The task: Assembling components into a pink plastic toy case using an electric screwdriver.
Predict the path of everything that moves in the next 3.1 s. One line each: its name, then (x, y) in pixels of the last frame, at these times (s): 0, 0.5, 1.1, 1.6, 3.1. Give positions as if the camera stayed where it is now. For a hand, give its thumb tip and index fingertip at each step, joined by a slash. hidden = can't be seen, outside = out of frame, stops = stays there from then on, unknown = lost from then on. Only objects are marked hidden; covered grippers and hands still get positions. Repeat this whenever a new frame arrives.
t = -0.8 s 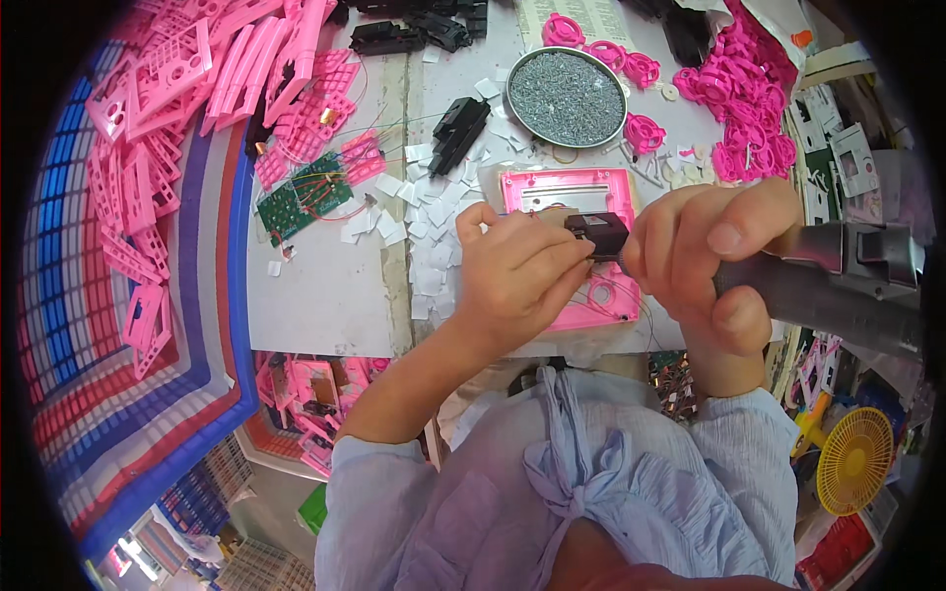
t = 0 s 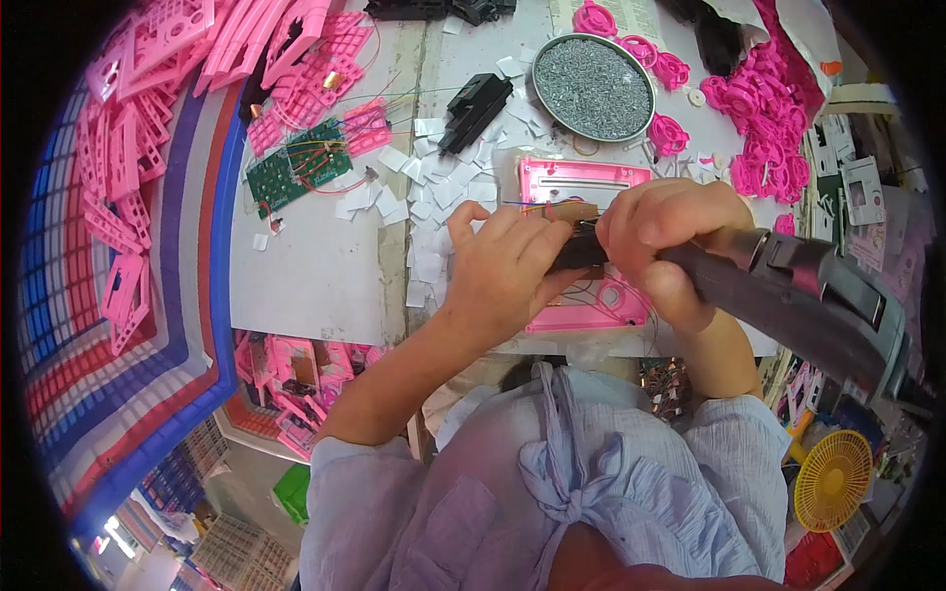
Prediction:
grey electric screwdriver: (783, 303) (814, 173) (814, 173) (814, 173) (840, 206)
black plastic module with circuit board: (581, 245) (597, 239) (591, 186) (591, 183) (618, 180)
left hand: (576, 278)/(567, 231) (573, 272)/(569, 224) (568, 256)/(558, 186) (569, 247)/(565, 190) (625, 212)/(621, 193)
right hand: (633, 282)/(647, 231) (620, 296)/(605, 165) (625, 154)/(639, 142) (617, 202)/(610, 176) (731, 190)/(731, 91)

